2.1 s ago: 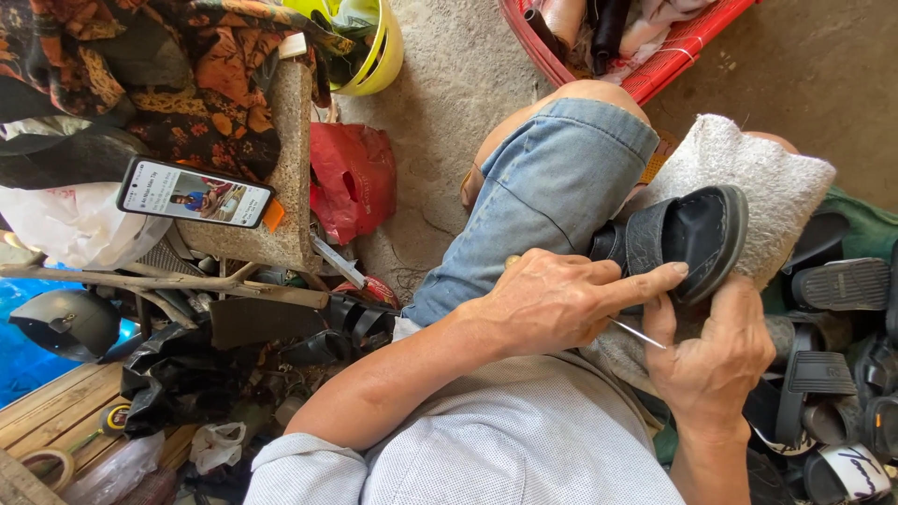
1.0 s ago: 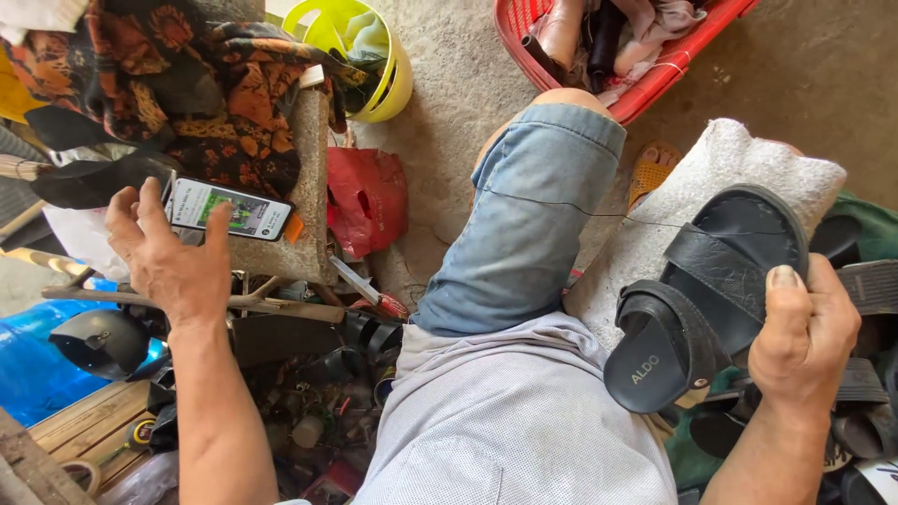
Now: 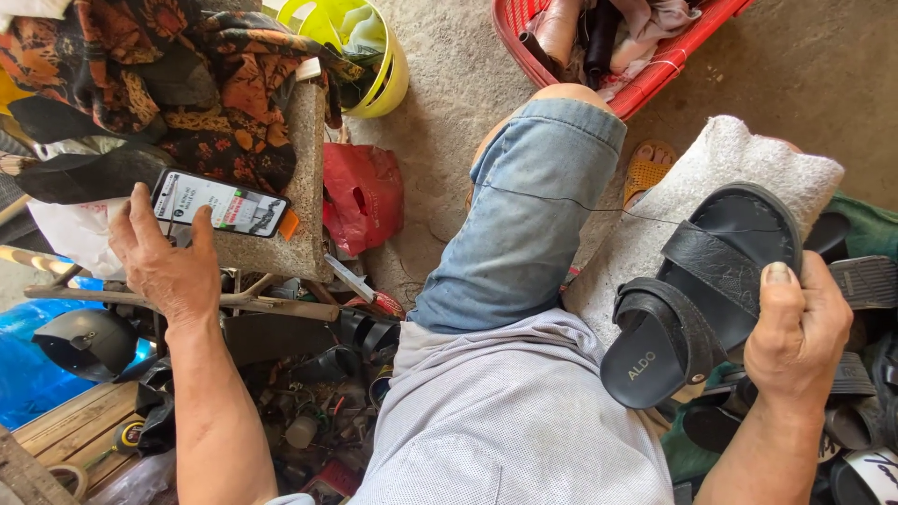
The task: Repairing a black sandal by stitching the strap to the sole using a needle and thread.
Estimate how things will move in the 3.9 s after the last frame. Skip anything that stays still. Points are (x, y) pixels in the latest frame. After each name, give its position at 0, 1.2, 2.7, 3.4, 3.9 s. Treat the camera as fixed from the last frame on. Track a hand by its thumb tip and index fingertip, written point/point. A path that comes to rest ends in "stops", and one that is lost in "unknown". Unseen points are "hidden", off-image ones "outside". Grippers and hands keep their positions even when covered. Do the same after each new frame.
black ALDO sandal: (702, 289) (706, 287) (694, 312) (698, 307) (677, 279)
stitching awl needle: (171, 227) hidden (737, 273) (752, 268) (681, 218)
left hand: (203, 213)/(142, 188) (173, 207)/(154, 184) (658, 289)/(724, 265) (670, 288)/(741, 263) (614, 231)/(676, 212)
right hand: (781, 276)/(760, 292) (785, 273)/(763, 285) (760, 301)/(733, 298) (759, 294)/(737, 305) (702, 241)/(712, 223)

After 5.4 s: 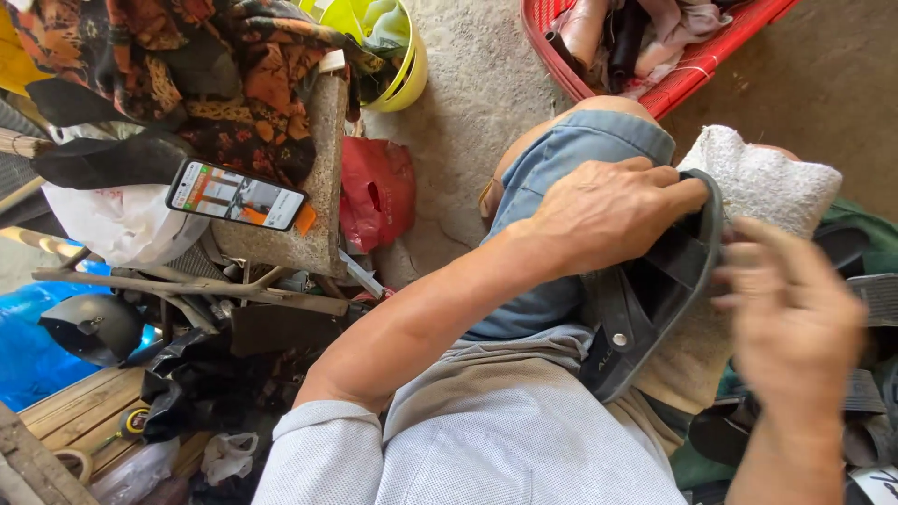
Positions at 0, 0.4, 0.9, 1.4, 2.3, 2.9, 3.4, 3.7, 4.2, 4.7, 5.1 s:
black ALDO sandal: (657, 288) (651, 295) (649, 290) (650, 288) (638, 284) (668, 297) (668, 297) (663, 307) (666, 308) (657, 313) (666, 305)
stitching awl needle: hidden hidden hidden (720, 224) (628, 216) (610, 231) (646, 239) (693, 236) (688, 246) (700, 212) (736, 218)
black thread: hidden hidden hidden hidden hidden (676, 243) (699, 250) hidden hidden hidden hidden
left hand: (672, 212)/(675, 201) (663, 220)/(665, 210) (652, 224)/(657, 214) (656, 227)/(661, 218) (670, 230)/(574, 224) (632, 256)/(572, 242) (640, 244)/(650, 239) (698, 249)/(689, 255) (672, 233)/(651, 229) (706, 250)/(671, 254) (693, 222)/(685, 212)
right hand: (744, 252)/(744, 222) (856, 267)/(856, 260) (816, 282)/(815, 278) (727, 257)/(726, 210) (736, 253)/(681, 206) (778, 292)/(752, 266) (884, 358)/(849, 379) (689, 291)/(733, 240) (713, 299)/(720, 359) (713, 286)/(722, 339) (725, 290)/(725, 342)

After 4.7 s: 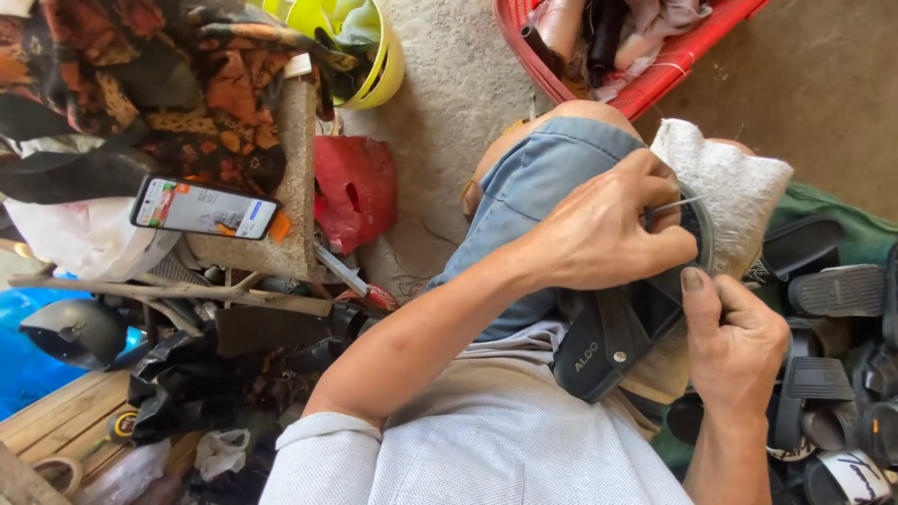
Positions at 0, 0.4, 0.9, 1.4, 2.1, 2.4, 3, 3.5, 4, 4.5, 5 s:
black ALDO sandal: (634, 306) (645, 297) (646, 301) (641, 287) (639, 288) (647, 292) (647, 289) (644, 295) (632, 293) (630, 291) (619, 291)
stitching awl needle: (671, 205) (710, 208) (685, 216) (614, 220) (519, 224) (689, 237) (684, 256) (677, 271) (654, 307) (646, 243) (660, 243)
black thread: hidden hidden hidden (642, 207) (581, 216) hidden hidden hidden hidden hidden hidden
left hand: (678, 243)/(645, 248) (669, 214)/(660, 204) (662, 221)/(656, 206) (476, 258)/(485, 267) (505, 220)/(522, 178) (655, 215)/(654, 203) (650, 249)/(648, 251) (647, 265)/(658, 254) (635, 272)/(671, 265) (597, 261)/(636, 223) (594, 269)/(637, 242)
right hand: (692, 276)/(702, 328) (704, 280)/(705, 331) (704, 281)/(707, 347) (682, 271)/(703, 326) (796, 305)/(811, 300) (725, 245)/(718, 210) (866, 255)/(817, 280) (746, 295)/(763, 250) (683, 285)/(688, 313) (683, 282)/(686, 264) (676, 279)/(672, 269)

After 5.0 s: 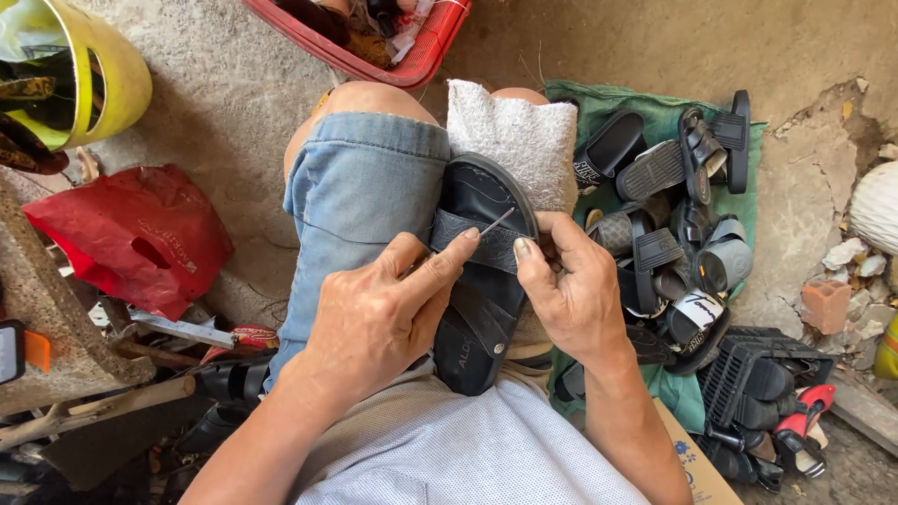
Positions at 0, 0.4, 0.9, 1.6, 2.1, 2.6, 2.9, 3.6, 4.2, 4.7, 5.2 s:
black ALDO sandal: (480, 274) (477, 273) (471, 268) (465, 268) (450, 271) (477, 294) (481, 279) (469, 287) (479, 296) (482, 289) (468, 286)
stitching awl needle: (492, 226) (490, 225) (477, 210) (440, 205) (413, 202) (471, 212) (475, 202) (461, 212) hidden hidden hidden
left hand: (443, 275)/(469, 235) (441, 277)/(468, 234) (409, 249)/(466, 209) (415, 221)/(476, 192) (367, 225)/(398, 209) (401, 245)/(458, 220) (426, 228)/(461, 199) (435, 230)/(449, 207) (479, 228)/(460, 238) (460, 238)/(465, 225) (461, 232)/(404, 242)
right hand: (522, 250)/(517, 237) (516, 252)/(512, 240) (495, 244)/(520, 203) (479, 241)/(511, 196) (711, 180)/(693, 169) (508, 237)/(505, 170) (549, 215)/(543, 200) (584, 257)/(584, 244) (543, 229)/(529, 217) (538, 238)/(520, 189) (522, 220)/(473, 185)

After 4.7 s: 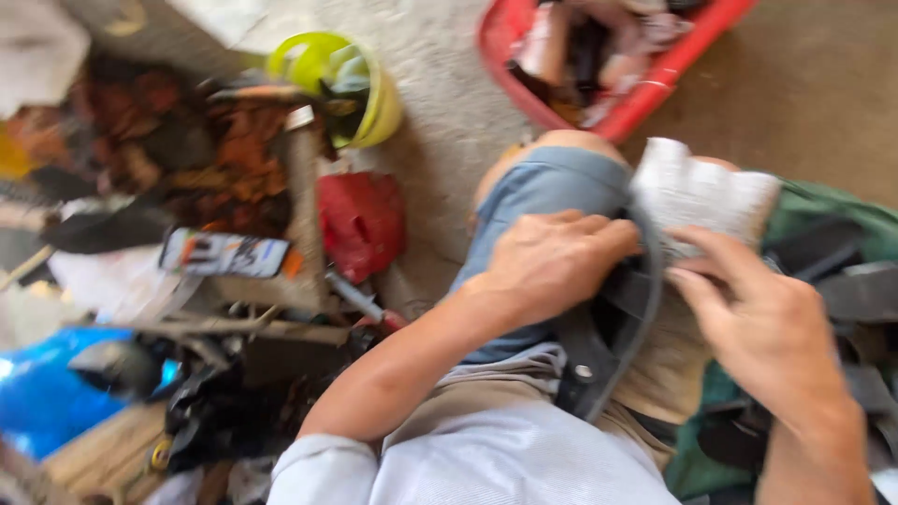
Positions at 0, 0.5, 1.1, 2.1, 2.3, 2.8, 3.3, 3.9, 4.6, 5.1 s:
black ALDO sandal: (617, 311) (603, 309) (607, 299) (612, 315) (601, 319) (610, 311) (620, 311) (617, 302) (617, 304) (610, 306)
stitching awl needle: hidden hidden (487, 244) (637, 237) (665, 235) (580, 253) (620, 291) (614, 264) (623, 245) (644, 253)
black thread: hidden hidden (568, 242) (660, 218) (678, 272) hidden hidden hidden hidden hidden
left hand: (614, 256)/(622, 246) (619, 248)/(563, 248) (518, 251)/(461, 262) (639, 243)/(633, 222) (650, 233)/(639, 225) (594, 270)/(581, 277) (624, 293)/(573, 293) (594, 259)/(575, 249) (592, 244)/(606, 229) (608, 232)/(634, 225)
right hand: (687, 285)/(682, 236) (674, 265)/(636, 223) (681, 278)/(674, 216) (649, 308)/(707, 251) (622, 292)/(680, 248) (633, 292)/(659, 273) (645, 295)/(665, 290) (660, 289)/(680, 285) (650, 290)/(665, 287) (647, 288)/(657, 289)

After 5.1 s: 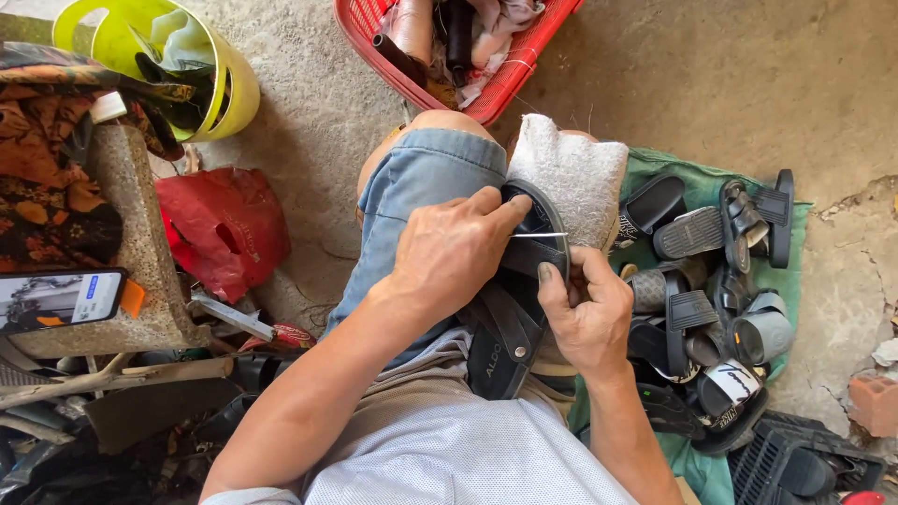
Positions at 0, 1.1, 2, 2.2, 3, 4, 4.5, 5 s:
stitching awl needle: (536, 234) (408, 275) (404, 258) (509, 257) (517, 300) (506, 265) (510, 263) (519, 273)
black thread: hidden hidden (453, 222) (529, 239) (585, 269) (563, 240) (550, 221) (547, 229)
left hand: (501, 218)/(523, 208) (447, 298)/(443, 305) (388, 248)/(402, 208) (478, 237)/(485, 226) (497, 273)/(521, 266) (479, 266)/(492, 239) (479, 263)/(494, 239) (486, 264)/(497, 242)
right hand: (543, 266)/(550, 264) (554, 258)/(566, 256) (532, 273)/(552, 259) (584, 264)/(591, 281) (643, 287)/(650, 287) (575, 240)/(568, 212) (581, 263)/(581, 238) (575, 261)/(569, 243)

